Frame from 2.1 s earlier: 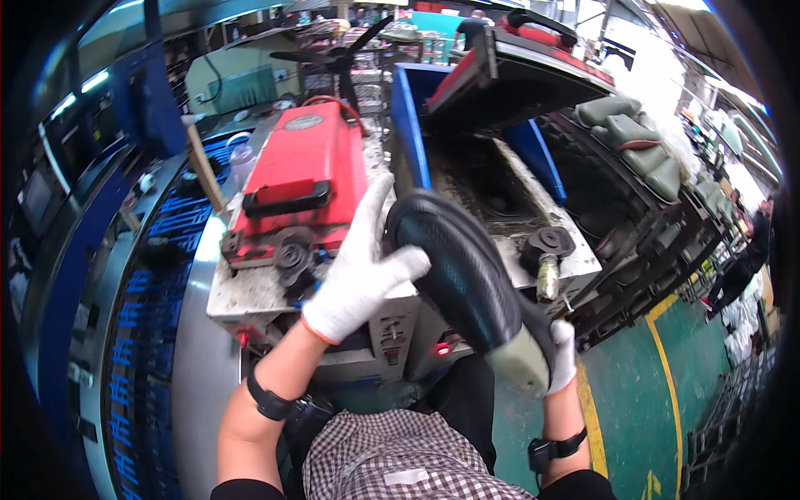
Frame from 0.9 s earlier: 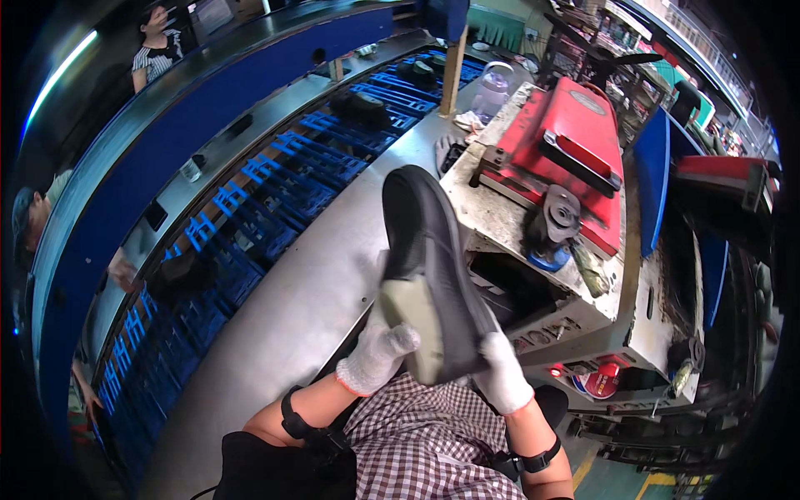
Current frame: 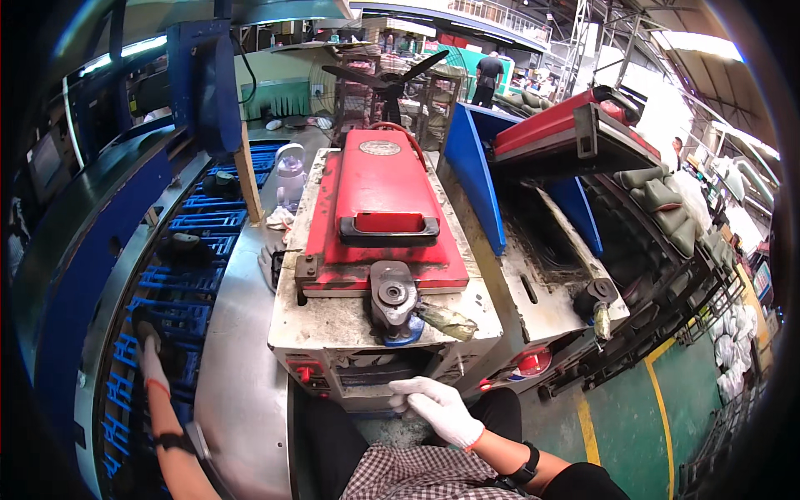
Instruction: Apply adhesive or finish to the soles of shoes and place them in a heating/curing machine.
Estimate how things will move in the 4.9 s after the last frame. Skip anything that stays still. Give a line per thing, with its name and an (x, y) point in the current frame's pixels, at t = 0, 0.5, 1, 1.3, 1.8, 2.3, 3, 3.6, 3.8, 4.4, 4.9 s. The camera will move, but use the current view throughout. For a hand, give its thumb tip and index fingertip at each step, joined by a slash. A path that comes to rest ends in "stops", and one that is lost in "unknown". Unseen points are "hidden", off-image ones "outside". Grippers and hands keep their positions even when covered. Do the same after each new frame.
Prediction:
black shoe on a last: (148, 330) (176, 350) stops
black shoe on a last: hidden hidden hidden (169, 437) (624, 310) (564, 226) (553, 225) hidden hidden hidden hidden
red press lid with black handle: (575, 135) (575, 135) (575, 135) (575, 135) (575, 135) (575, 135) (580, 146) (548, 212) (549, 215) stops
black latch with taped lever: (598, 302) (598, 302) (598, 302) (598, 302) (598, 302) (598, 302) (598, 302) (596, 292) (595, 293) (613, 294) (598, 292)
right hand: (408, 397)/(391, 384) (409, 394)/(390, 383) (422, 393)/(404, 383) (377, 430)/(341, 413) (548, 363)/(532, 288) (557, 210)/(558, 195) (554, 240)/(557, 219) (580, 333)/(581, 320) (600, 325)/(600, 317) (579, 284)/(580, 272) (403, 312)/(399, 282)

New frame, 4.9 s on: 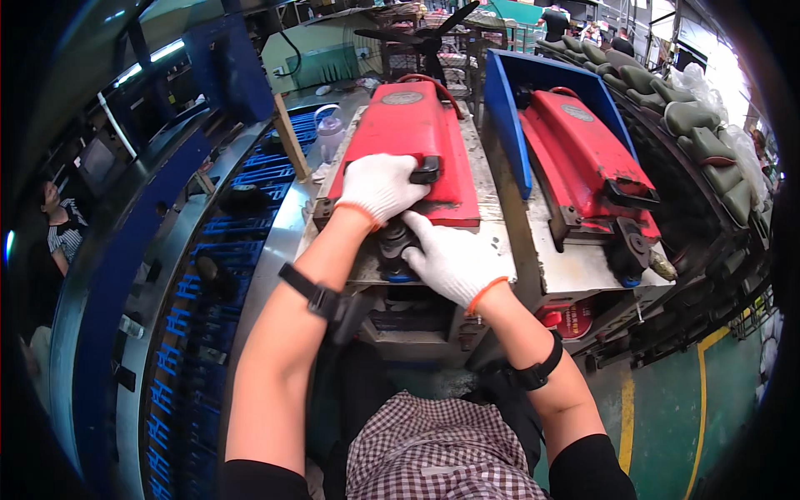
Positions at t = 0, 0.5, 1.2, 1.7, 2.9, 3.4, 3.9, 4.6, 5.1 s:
left hand: (425, 192)/(407, 182) (441, 192)/(419, 195) stops

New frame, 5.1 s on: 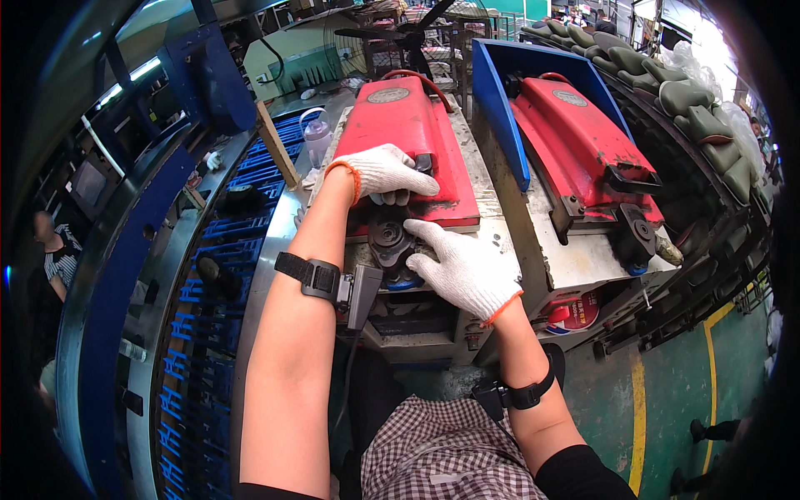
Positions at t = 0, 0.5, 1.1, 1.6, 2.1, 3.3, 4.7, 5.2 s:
red press lid with black handle: (399, 140) (398, 140) (400, 141) (399, 140) (398, 140) (381, 147) stops

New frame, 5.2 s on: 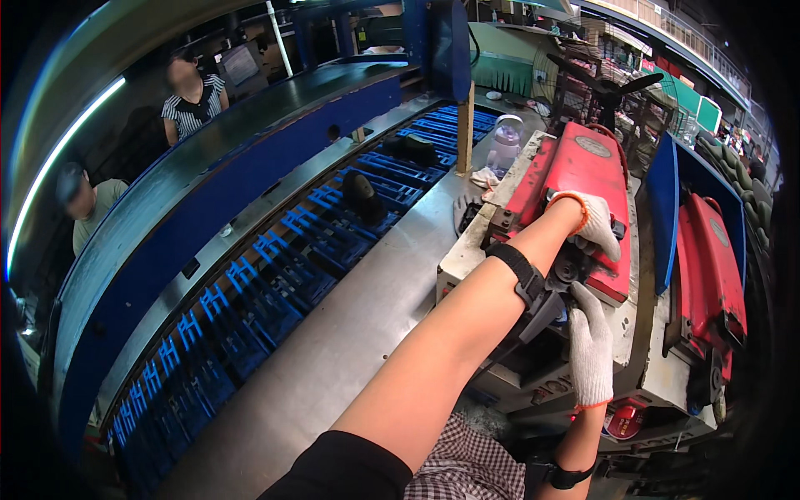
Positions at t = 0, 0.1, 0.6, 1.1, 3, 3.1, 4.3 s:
red press lid with black handle: (581, 192) (580, 192) (581, 193) (582, 194) (587, 195) (588, 194) (634, 177)
black latch with taped lever: (566, 270) (565, 270) (566, 270) (567, 270) (569, 278) (565, 276) (519, 292)
left hand: (612, 264)/(591, 251) (612, 264)/(591, 251) (613, 265)/(591, 251) (612, 265)/(591, 251) (613, 268)/(590, 252) (611, 265)/(589, 253) (580, 160)/(601, 116)
right hand: (579, 312)/(577, 288) (579, 313)/(576, 287) (579, 313)/(577, 288) (569, 320)/(567, 293) (521, 335)/(552, 290) (517, 335)/(550, 289) (538, 277)/(538, 251)

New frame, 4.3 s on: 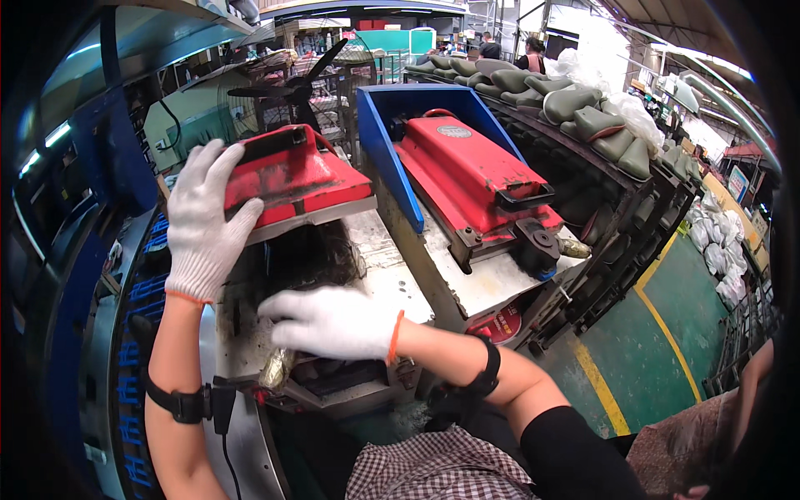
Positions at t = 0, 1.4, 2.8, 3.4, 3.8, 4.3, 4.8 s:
black shoe on a last: hidden (219, 328) (140, 375) (141, 365) stops
black shoe on a last: outside outside outside outside (165, 481) (193, 325) (288, 232)
red press lid with black handle: (290, 181) (246, 171) hidden (221, 127) (241, 135) stops
black latch with taped lever: (285, 350) (305, 313) stops
left hand: (244, 202)/(236, 148) (173, 358)/(215, 318) (142, 375)/(130, 389) (136, 489)/outside (146, 483)/(149, 474) (166, 350)/(190, 316) (138, 212)/(103, 173)
right hand: (280, 333)/(270, 305) (230, 350)/(242, 285) unknown

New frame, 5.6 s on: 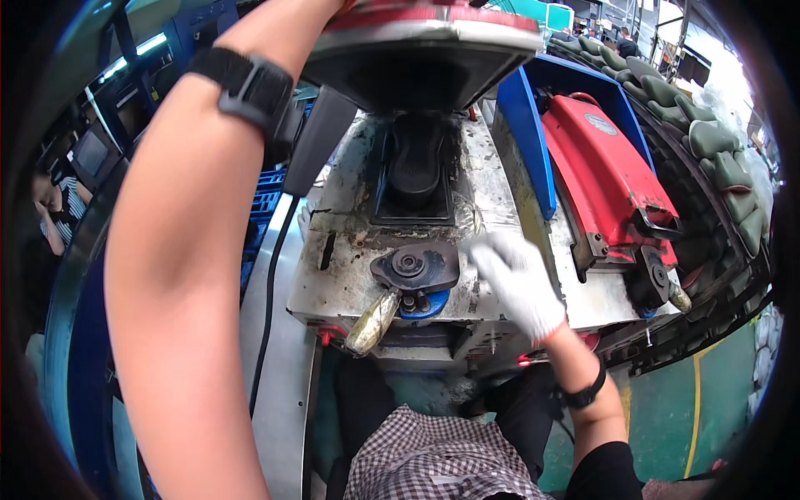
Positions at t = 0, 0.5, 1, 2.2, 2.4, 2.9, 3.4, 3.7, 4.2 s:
red press lid with black handle: (412, 50) (423, 155) (414, 155) (421, 151) stops
black latch with taped lever: (408, 271) (409, 270) (412, 270) (421, 261) stops
left hand: outside (472, 194)/(443, 209) (472, 220)/(444, 219) (480, 222)/(456, 221) stops
right hand: (470, 257)/(463, 250) (388, 338)/(351, 329) (462, 312)/(419, 317) (458, 288)/(460, 249) stops

